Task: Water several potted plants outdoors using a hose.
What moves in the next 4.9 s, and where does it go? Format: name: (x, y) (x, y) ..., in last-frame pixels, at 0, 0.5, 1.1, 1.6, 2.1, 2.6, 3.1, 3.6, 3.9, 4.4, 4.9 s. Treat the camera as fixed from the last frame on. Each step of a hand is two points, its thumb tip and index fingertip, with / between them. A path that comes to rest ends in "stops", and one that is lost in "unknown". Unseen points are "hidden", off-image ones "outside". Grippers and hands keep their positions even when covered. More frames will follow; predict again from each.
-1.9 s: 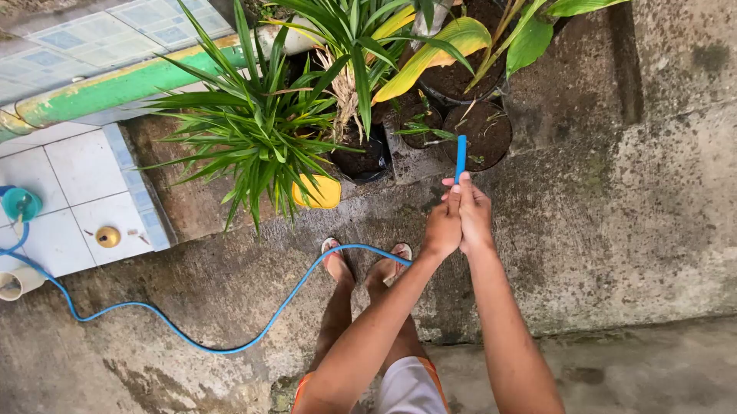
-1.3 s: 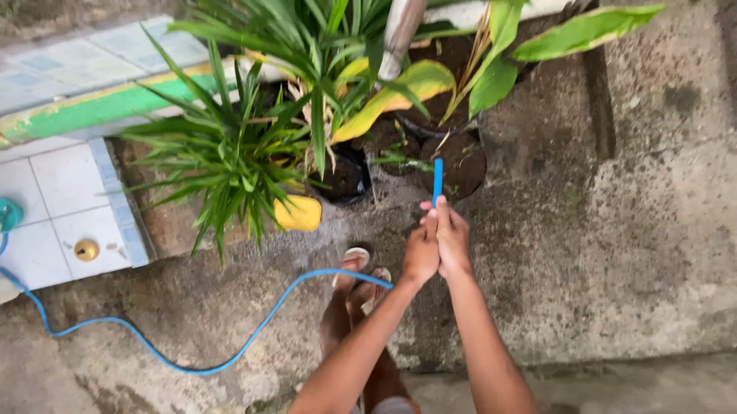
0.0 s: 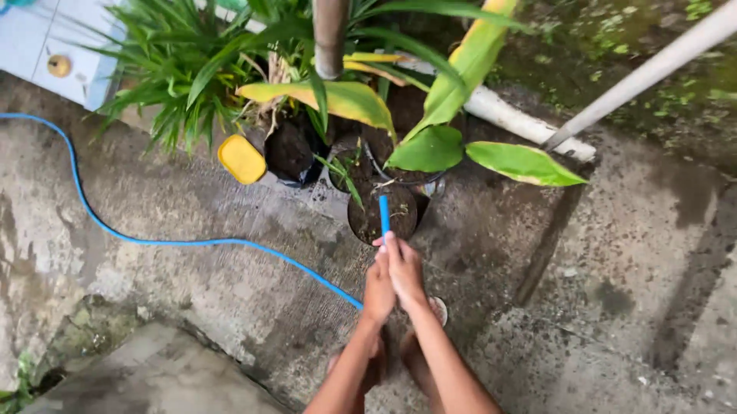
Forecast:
blue garden hose: (385, 215) (382, 209) (393, 209) (401, 207) (400, 213) (406, 211) stops
left hand: (383, 253)/(401, 264) (381, 245)/(396, 256) (394, 245)/(406, 256) (397, 240)/(408, 255) stops
right hand: (389, 234)/(376, 244) (386, 230)/(374, 238) (395, 230)/(385, 237) (402, 230)/(389, 237) (404, 232)/(387, 242) (407, 230)/(394, 246) stops

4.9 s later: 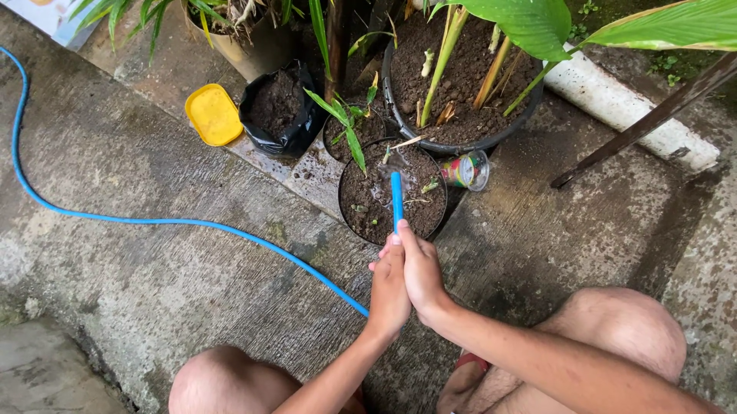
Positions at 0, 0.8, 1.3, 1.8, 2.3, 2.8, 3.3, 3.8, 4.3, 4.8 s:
blue garden hose: (397, 198) (414, 164) (413, 152) (414, 150) (411, 149) (408, 150) (383, 148) (340, 153) stops
left hand: (395, 243)/(421, 262) (403, 209)/(422, 217) (404, 199)/(422, 211) (403, 198)/(422, 208) (402, 196)/(421, 215) (399, 196)/(420, 209) (384, 198)/(406, 208) (351, 194)/(381, 201) stops
right hand: (405, 225)/(389, 252) (418, 190)/(396, 213) (418, 179)/(395, 204) (420, 175)/(396, 199) (416, 175)/(394, 200) (415, 176)/(393, 202) (394, 173)/(377, 199) (354, 172)/(345, 203) stops

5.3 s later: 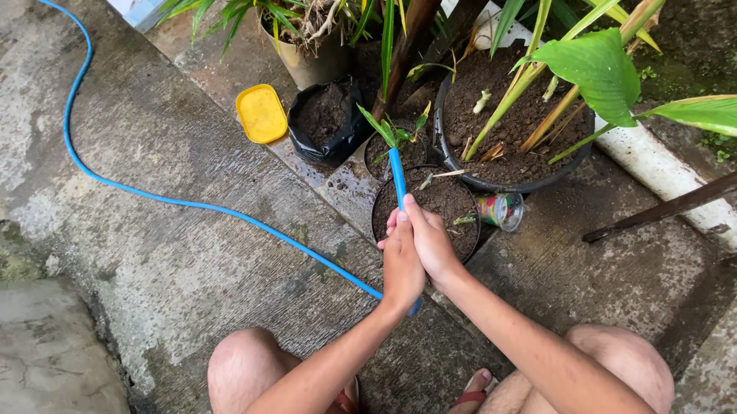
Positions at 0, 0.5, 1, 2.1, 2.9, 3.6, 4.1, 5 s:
blue garden hose: (398, 175) (400, 177) (403, 176) (439, 224) (452, 235) (451, 233) (452, 231) (476, 223)
left hand: (403, 218)/(426, 232) (404, 219)/(428, 232) (407, 219)/(430, 234) (430, 268)/(445, 284) (436, 278)/(445, 303) (434, 278)/(443, 303) (436, 277)/(443, 302) (472, 279)/(471, 279)
right hand: (411, 198)/(393, 225) (414, 198)/(395, 228) (415, 199)/(396, 227) (447, 253)/(421, 272) (459, 261)/(431, 278) (459, 262)/(429, 279) (460, 260)/(431, 278) (478, 200)/(477, 229)

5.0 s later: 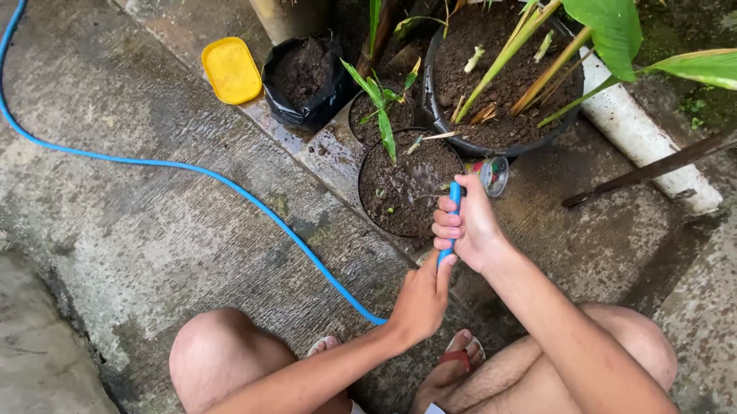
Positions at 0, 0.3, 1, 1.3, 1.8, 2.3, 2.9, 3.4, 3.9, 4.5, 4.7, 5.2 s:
blue garden hose: (455, 200) (455, 194) (451, 194) (440, 194) (435, 195) (435, 196) (431, 196) (438, 194) (437, 197) (437, 199) (462, 205) (489, 218)
left hand: (450, 259)/(449, 258) (454, 256)/(455, 257) (454, 258)/(456, 262) (459, 259)/(461, 264) (460, 258)/(463, 268) (460, 259)/(463, 270) (456, 257)/(458, 268) (461, 257)/(461, 271) (459, 260)/(459, 274) (452, 262)/(455, 270) (460, 268)/(461, 273) (472, 277)/(467, 286)
right hand: (458, 176)/(456, 207) (453, 170)/(460, 203) (448, 177)/(457, 205) (438, 178)/(451, 207) (431, 181)/(444, 210) (431, 184)/(444, 210) (429, 181)/(441, 210) (435, 180)/(448, 209) (434, 184)/(447, 213) (436, 186)/(445, 215) (464, 190)/(465, 219) (492, 205)/(487, 231)

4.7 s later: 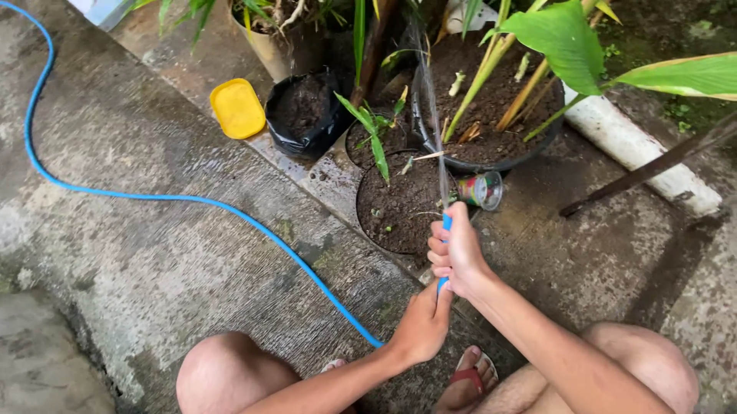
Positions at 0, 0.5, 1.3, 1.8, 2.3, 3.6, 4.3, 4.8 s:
blue garden hose: (447, 223) (475, 234) (468, 242) (465, 243) (466, 246) (467, 249) (451, 252) (444, 251)
left hand: (449, 286)/(453, 291) (461, 294)/(460, 303) (456, 301)/(454, 309) (452, 303)/(449, 311) (450, 304)/(445, 314) (446, 304)/(443, 312) (452, 312)/(455, 316) (449, 310)/(451, 315)
right hand: (447, 209)/(450, 237) (477, 222)/(474, 247) (470, 230)/(468, 256) (467, 231)/(465, 258) (468, 235)/(464, 260) (472, 237)/(464, 261) (452, 238)/(453, 266) (442, 241)/(447, 265)

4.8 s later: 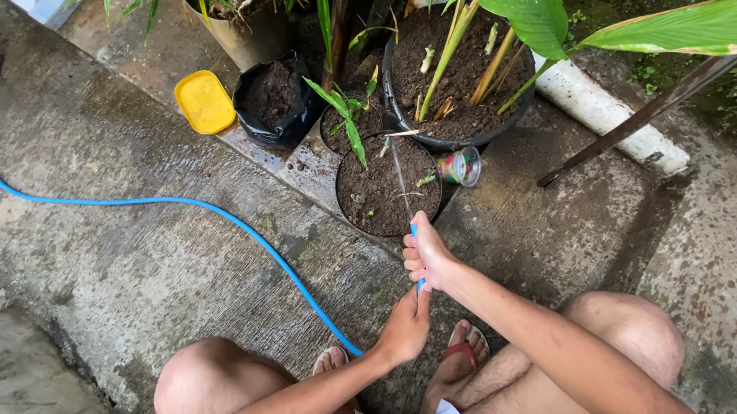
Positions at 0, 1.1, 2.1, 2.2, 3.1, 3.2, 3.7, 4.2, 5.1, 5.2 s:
blue garden hose: (415, 230) (401, 231) (400, 230) (408, 224) (433, 207) (434, 206) (435, 208) (433, 208) (435, 214) (435, 214)
left hand: (427, 287)/(432, 291) (427, 286)/(432, 300) (429, 285)/(435, 300) (431, 280)/(436, 294) (420, 262)/(420, 279) (419, 263)/(417, 285) stops
right hand: (411, 220)/(420, 243) (397, 220)/(410, 243) (394, 222)/(410, 243) (403, 212)/(417, 236) (437, 193)/(435, 221) (436, 194)/(434, 220) (436, 196)/(433, 221) (434, 196)/(432, 221) (438, 202)/(433, 225) (438, 202)/(433, 226)

